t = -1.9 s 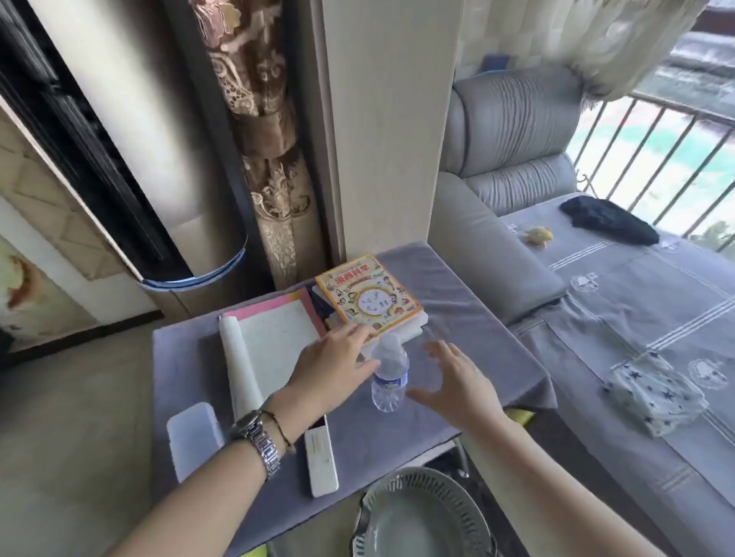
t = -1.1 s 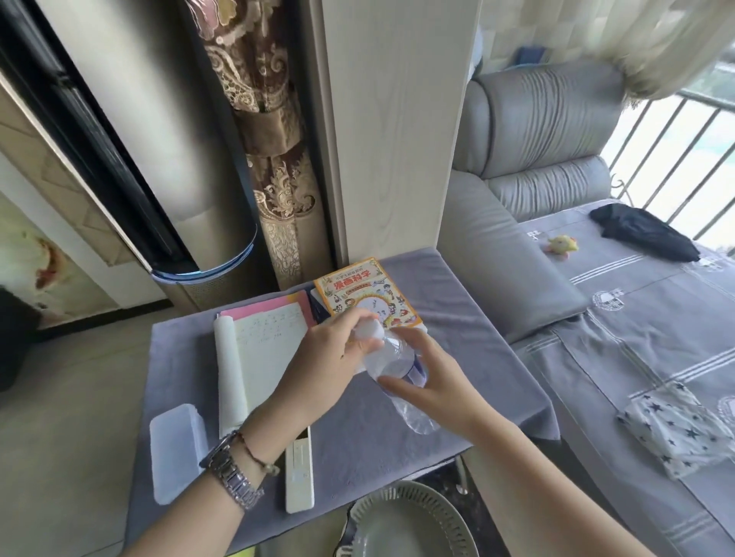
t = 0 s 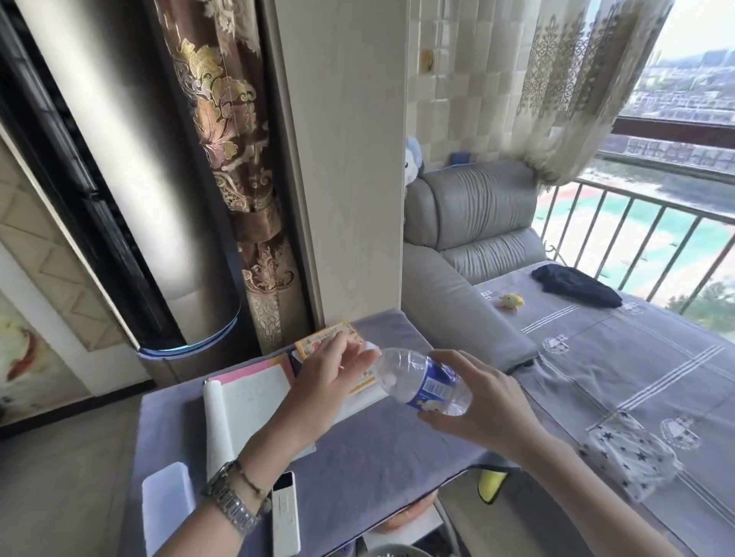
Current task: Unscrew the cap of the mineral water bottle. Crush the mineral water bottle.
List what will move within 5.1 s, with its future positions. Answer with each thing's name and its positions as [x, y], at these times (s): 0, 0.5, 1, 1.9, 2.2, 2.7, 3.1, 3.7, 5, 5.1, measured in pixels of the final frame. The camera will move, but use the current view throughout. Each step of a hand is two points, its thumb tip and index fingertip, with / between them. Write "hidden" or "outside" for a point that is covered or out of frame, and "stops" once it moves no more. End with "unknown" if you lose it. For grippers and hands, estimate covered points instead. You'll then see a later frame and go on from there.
clear plastic water bottle with blue label: [432, 387] [424, 396] [428, 400] [443, 397] [430, 402] [427, 415] [426, 416] [406, 366] [383, 349] [381, 350]
small white bottle cap: [369, 353] [359, 365] [363, 372] [359, 424] [360, 440] [350, 463] stops
left hand: [372, 350]/[369, 360] [359, 357]/[364, 360] [361, 381]/[372, 356] [366, 437]/[355, 413] [368, 453]/[361, 434] [355, 474]/[351, 456] [355, 486]/[346, 456] [361, 367]/[355, 347] [382, 391]/[370, 352] [382, 390]/[369, 352]
right hand: [421, 418]/[421, 360] [412, 421]/[410, 367] [416, 430]/[416, 373] [425, 419]/[431, 370] [414, 421]/[421, 381] [410, 430]/[419, 397] [409, 432]/[418, 396] [388, 377]/[399, 343] [387, 395]/[399, 342] [383, 404]/[396, 345]

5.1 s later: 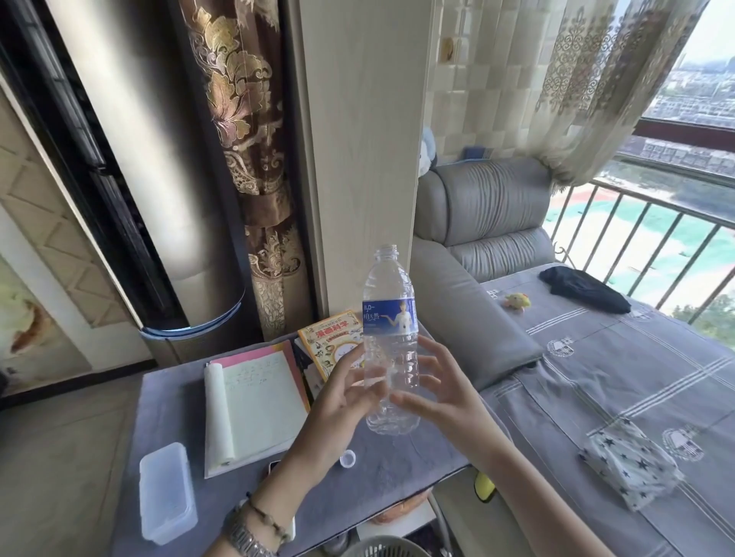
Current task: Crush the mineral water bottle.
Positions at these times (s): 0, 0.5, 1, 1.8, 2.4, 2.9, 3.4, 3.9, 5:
clear plastic water bottle with blue label: [390, 342] [381, 339] [377, 340] [369, 351] [378, 354] [374, 363] [374, 367] [378, 383] [376, 404]
left hand: [390, 383]/[377, 343] [392, 401]/[367, 350] [379, 398]/[360, 348] [372, 413]/[350, 362] [376, 396]/[348, 348] [374, 396]/[356, 347] [375, 398]/[351, 350] [374, 385]/[353, 346] [381, 393]/[357, 353]
right hand: [390, 397]/[406, 337] [389, 402]/[404, 346] [384, 399]/[398, 349] [374, 409]/[387, 363] [382, 384]/[395, 348] [377, 391]/[393, 355] [378, 390]/[392, 358] [377, 383]/[391, 341] [377, 390]/[391, 360]

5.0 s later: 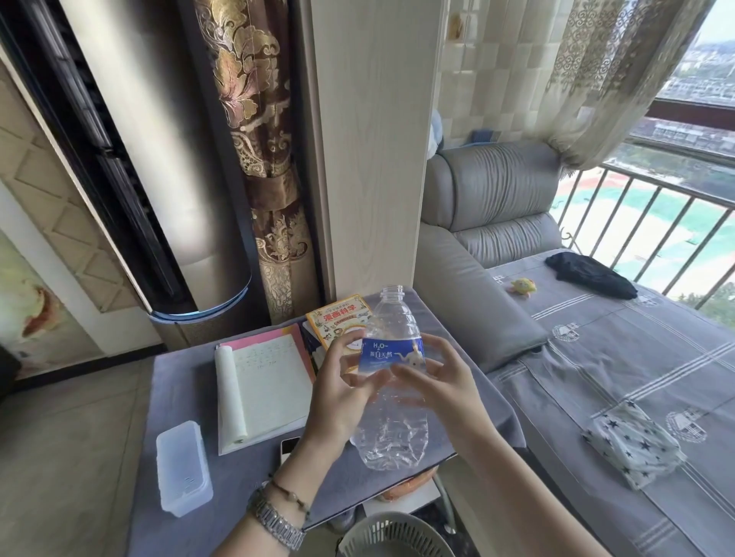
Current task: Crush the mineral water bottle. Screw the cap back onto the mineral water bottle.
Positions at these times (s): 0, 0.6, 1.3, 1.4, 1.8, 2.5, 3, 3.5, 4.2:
clear plastic water bottle with blue label: [390, 380] [396, 381] [398, 400] [398, 402] [392, 406] [393, 424] [355, 452] [300, 462] [282, 494]
left hand: [395, 370]/[370, 332] [393, 366]/[377, 333] [389, 349]/[383, 326] [390, 350]/[382, 327] [386, 356]/[377, 332] [392, 361]/[382, 341] [349, 394]/[345, 375] [293, 408]/[290, 395] [282, 439]/[280, 426]
right hand: [391, 367]/[404, 338] [400, 348]/[408, 321] [395, 360]/[405, 336] [394, 361]/[405, 338] [398, 342]/[398, 328] [398, 354]/[394, 349] [359, 388]/[359, 379] [361, 406]/[365, 394] [357, 444]/[363, 431]

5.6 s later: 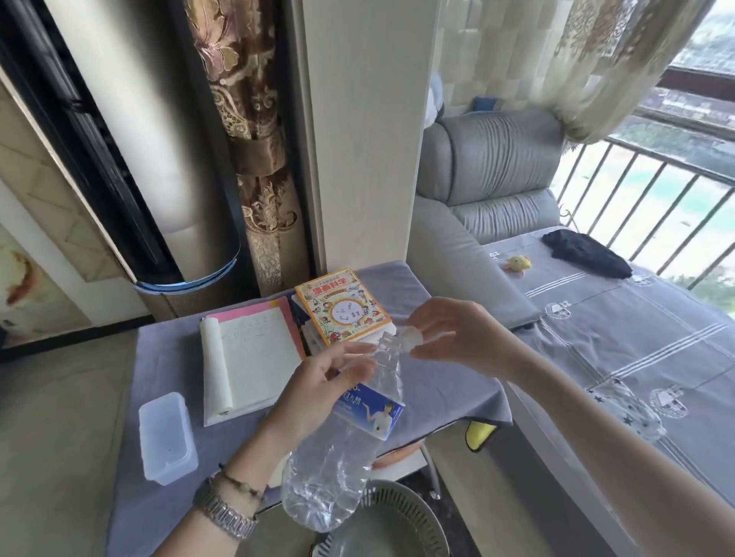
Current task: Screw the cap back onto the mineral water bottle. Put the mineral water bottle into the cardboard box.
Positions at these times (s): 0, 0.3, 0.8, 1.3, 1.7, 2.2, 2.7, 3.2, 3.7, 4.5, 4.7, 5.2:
clear plastic water bottle with blue label: [350, 434] [352, 437] [347, 450] [359, 457] [364, 454] [356, 464] [353, 462] [349, 440] [515, 434] outside hidden hidden
small white bottle cap: [410, 338] [409, 337] [418, 360] [430, 375] [432, 379] [426, 367] [422, 371] [420, 357] [554, 343] outside hidden hidden
left hand: [377, 364]/[381, 346] [386, 363]/[388, 344] [398, 379]/[391, 361] [409, 393]/[407, 375] [412, 395]/[408, 374] [409, 390]/[407, 370] [401, 387]/[399, 371] [397, 374]/[401, 357] [541, 375]/[528, 355] outside outside unknown
right hand: [414, 354]/[409, 326] [414, 353]/[405, 325] [426, 369]/[408, 345] [434, 379]/[421, 366] [418, 363]/[439, 382] [432, 365]/[414, 354] [419, 361]/[409, 359] [417, 364]/[407, 348] [557, 450]/[557, 413] outside unknown

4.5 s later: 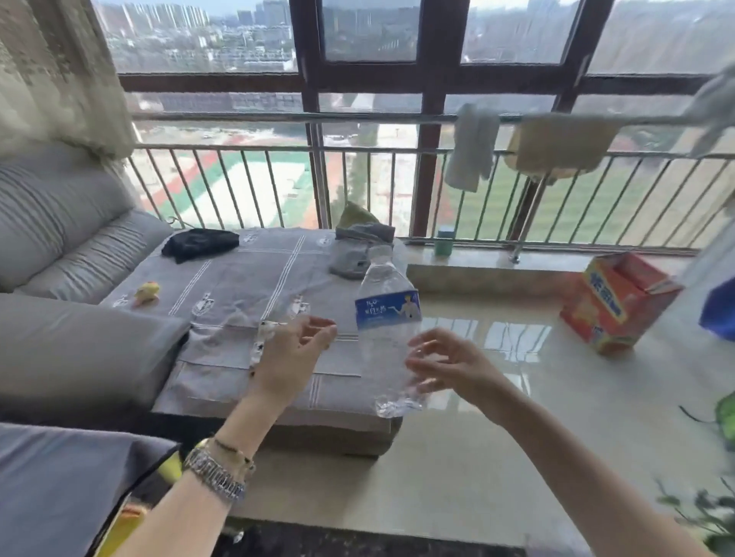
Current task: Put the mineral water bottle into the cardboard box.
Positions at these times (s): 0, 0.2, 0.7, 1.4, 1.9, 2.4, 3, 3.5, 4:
clear plastic water bottle with blue label: [390, 334] [482, 313] [576, 252] [660, 207] [690, 190] [701, 183] [688, 220] [642, 267] [629, 280]
small white bottle cap: [380, 254] [485, 241] [592, 202] [687, 169] [710, 159] [723, 159] [692, 204] [631, 255] [619, 270]
left hand: [335, 328]/[336, 326] [426, 321]/[425, 323] [521, 257]/[519, 261] [601, 211]/[596, 214] [634, 198]/[631, 200] [651, 186]/[647, 189] [654, 211]/[650, 214] [632, 240]/[628, 244] [621, 247]/[616, 252]
right hand: [407, 365]/[407, 350] [495, 340]/[495, 329] [580, 270]/[583, 266] [659, 219]/[665, 218] [690, 199]/[694, 196] [699, 191]/[705, 188] [689, 224]/[693, 224] [647, 270]/[648, 269] [640, 280]/[641, 283]

